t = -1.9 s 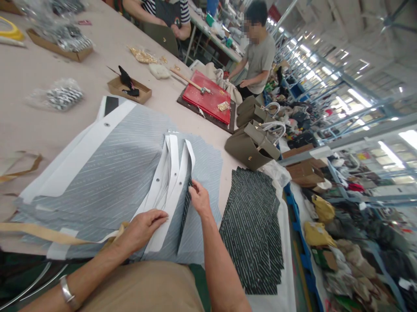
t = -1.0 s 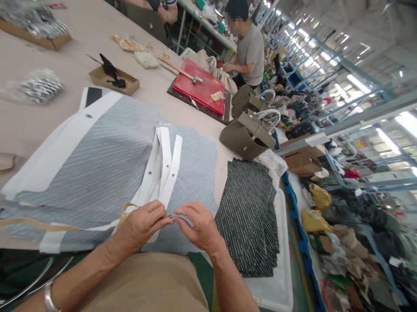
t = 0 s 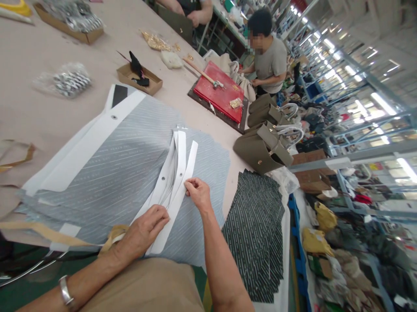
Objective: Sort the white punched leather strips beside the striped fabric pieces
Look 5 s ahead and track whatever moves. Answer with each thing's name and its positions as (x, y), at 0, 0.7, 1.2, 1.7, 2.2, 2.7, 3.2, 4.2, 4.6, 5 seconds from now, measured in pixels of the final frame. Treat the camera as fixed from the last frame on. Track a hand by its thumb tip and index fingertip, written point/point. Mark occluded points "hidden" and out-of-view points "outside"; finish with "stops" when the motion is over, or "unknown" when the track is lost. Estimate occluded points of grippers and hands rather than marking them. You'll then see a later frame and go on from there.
striped fabric piece with white strip: (199, 201) (200, 204) (225, 211) (253, 233) (253, 233) (253, 233) (253, 233) hidden hidden hidden
striped fabric piece with white strip: hidden hidden (205, 207) (205, 207) (205, 207) (205, 207) (201, 205) (249, 234) (254, 233) (254, 233)
long tan tape strip: (75, 241) (75, 248) (90, 252) (113, 251) (103, 253) (107, 246) (111, 243) (125, 248) (126, 246) (117, 243)
left hand: (168, 218)/(168, 224) (171, 224)/(170, 228) (176, 231)/(171, 235) (191, 245)/(175, 245) (179, 230)/(176, 228) (172, 218)/(173, 223) (173, 220)/(172, 228) (184, 235)/(182, 238) (185, 243)/(174, 244) (176, 229)/(174, 233)
right hand: (185, 181)/(187, 181) (179, 191)/(191, 177) (240, 206)/(238, 198) (221, 231)/(220, 218) (184, 229)/(179, 230) (188, 186)/(186, 187) (191, 183)/(196, 185) (273, 229)/(276, 222) (196, 240)/(190, 233) (185, 219)/(180, 221)

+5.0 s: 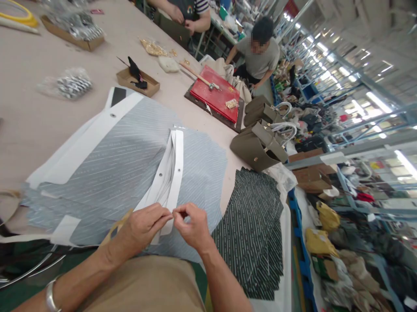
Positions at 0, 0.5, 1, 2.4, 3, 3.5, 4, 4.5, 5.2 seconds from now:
striped fabric piece with white strip: (199, 189) (199, 189) (195, 194) (249, 228) (249, 228) (249, 228) (249, 228) (249, 228) hidden
striped fabric piece with white strip: hidden hidden hidden (197, 195) (197, 195) (197, 195) (194, 198) (206, 205) (250, 227)
long tan tape strip: (114, 230) (111, 229) (111, 227) (114, 234) (112, 229) (111, 228) (110, 230) (108, 237) (126, 232)
left hand: (171, 218)/(170, 223) (164, 209)/(165, 216) (166, 210)/(166, 217) (174, 231)/(163, 236) (168, 215)/(168, 222) (165, 210)/(166, 218) (167, 215)/(166, 224) (168, 224)/(167, 231) (184, 234)/(169, 237)
right hand: (180, 211)/(176, 212) (179, 168)/(178, 170) (181, 167)/(188, 166) (181, 231)/(174, 226) (186, 186)/(185, 187) (181, 177)/(185, 174) (174, 186)/(189, 174) (213, 195)/(209, 189) (197, 231)/(194, 224)

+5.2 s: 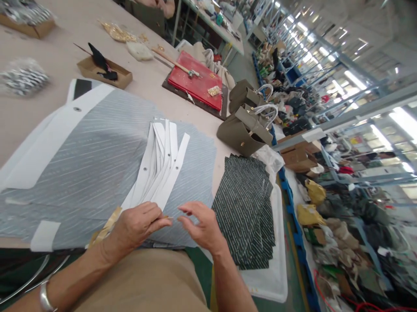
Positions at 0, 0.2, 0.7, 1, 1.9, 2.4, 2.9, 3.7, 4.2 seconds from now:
striped fabric piece with white strip: (189, 186) (189, 186) (189, 186) (189, 186) (186, 190) (239, 208) stops
long tan tape strip: (108, 225) (104, 225) (105, 220) (102, 221) (103, 229) (112, 226) (106, 227) (105, 219) (92, 231)
left hand: (170, 220)/(157, 225) (166, 219)/(161, 216) (161, 204)/(160, 212) (157, 201)/(159, 207) (164, 212)/(163, 220) (171, 218)/(160, 223) (168, 220)/(155, 226) (159, 204)/(161, 209) (156, 204)/(156, 210)
right hand: (184, 216)/(181, 210) (169, 218)/(165, 219) (182, 171)/(181, 173) (177, 166)/(176, 168) (186, 179)/(186, 169) (251, 201)/(257, 194) (168, 218)/(163, 220) (182, 184)/(181, 186) (183, 173)/(188, 170)

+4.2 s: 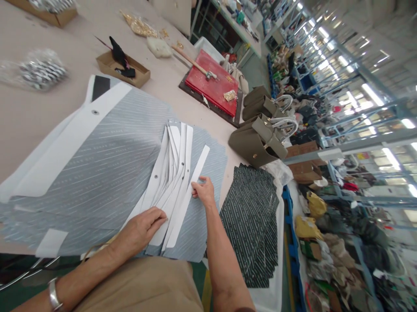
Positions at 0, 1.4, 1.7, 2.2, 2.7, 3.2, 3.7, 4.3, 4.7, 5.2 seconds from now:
striped fabric piece with white strip: (199, 205) (243, 227) (249, 224) (249, 224) (249, 224) (249, 224) (249, 224) (249, 224) (249, 224) hidden
striped fabric piece with white strip: hidden (201, 196) (201, 196) (201, 196) (201, 196) (198, 196) (196, 199) (199, 201) (201, 202) (248, 218)
long tan tape strip: (101, 247) (110, 266) (126, 249) (120, 245) (112, 246) (106, 251) (100, 261) (114, 258) (116, 260) (130, 256)
left hand: (166, 218)/(165, 224) (181, 241)/(170, 242) (183, 242)/(172, 245) (176, 226)/(174, 230) (170, 216)/(172, 218) (169, 215)/(170, 220) (171, 218)/(170, 223) (178, 234)/(176, 238) (178, 231)/(176, 235) (188, 236)/(178, 241)
right hand: (193, 183)/(197, 179) (265, 222)/(267, 216) (197, 240)/(192, 231) (183, 220)/(178, 222) (190, 169)/(189, 171) (184, 173)/(191, 169) (185, 173)/(188, 172) (183, 171)/(190, 170) (197, 173)/(194, 176) (267, 216)/(263, 215)

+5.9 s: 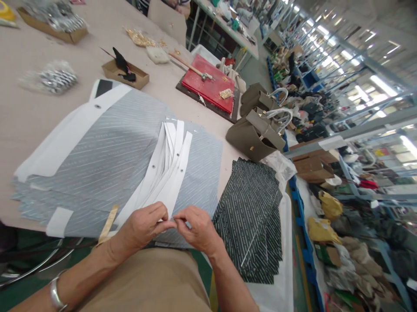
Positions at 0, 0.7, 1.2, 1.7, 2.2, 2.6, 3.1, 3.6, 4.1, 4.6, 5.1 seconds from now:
striped fabric piece with white strip: (195, 185) (195, 185) (189, 190) (193, 192) (246, 212) (243, 214) (243, 214) (243, 214) (243, 214) hidden hidden
striped fabric piece with white strip: hidden hidden hidden (191, 185) (191, 185) (191, 185) (191, 185) (187, 188) (188, 191) (240, 214) (245, 214)
long tan tape strip: (108, 224) (105, 219) (101, 220) (101, 222) (107, 219) (106, 217) (107, 213) (104, 216) (102, 219) (102, 221) (107, 215)
left hand: (175, 222)/(165, 222) (162, 202)/(160, 208) (158, 203)/(157, 210) (160, 206)/(161, 210) (168, 211)/(161, 217) (167, 219)/(155, 221) (160, 202)/(158, 210) (156, 200)/(155, 207) (161, 211)/(159, 218) (161, 208)/(160, 214) (167, 214)/(157, 217)
right hand: (178, 220)/(173, 222) (185, 171)/(184, 173) (181, 170)/(188, 169) (195, 180)/(194, 173) (255, 207)/(260, 202) (170, 216)/(165, 213) (177, 184)/(174, 186) (178, 166)/(181, 165) (175, 174)/(182, 165) (260, 210)/(264, 206) (169, 213)/(162, 210)

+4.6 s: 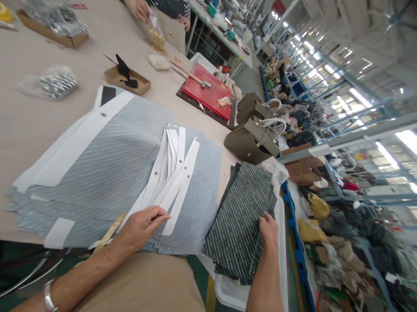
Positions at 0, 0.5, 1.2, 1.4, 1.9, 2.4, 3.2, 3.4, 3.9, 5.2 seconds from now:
striped fabric piece with white strip: (194, 198) (194, 198) (194, 198) (194, 198) (193, 197) (203, 199) (246, 219) stops
long tan tape strip: (111, 231) (117, 225) (120, 220) (119, 224) (118, 224) (118, 227) (116, 237) (102, 241) (108, 230) (100, 234)
left hand: (169, 216)/(166, 222) (175, 222)/(164, 225) (171, 208)/(168, 215) (168, 207)/(165, 214) (167, 207)/(163, 213) (169, 211)/(163, 217) (184, 237)/(167, 237) (177, 230)/(167, 230) (172, 209)/(170, 215) (170, 213)/(167, 220)
right hand: (259, 215)/(262, 210) (177, 221)/(170, 218) (188, 186)/(186, 187) (191, 176)/(190, 177) (186, 180)/(194, 175) (202, 190)/(199, 181) (189, 226)/(184, 218) (179, 226)/(175, 227) (185, 186)/(183, 187) (190, 177)/(190, 169)

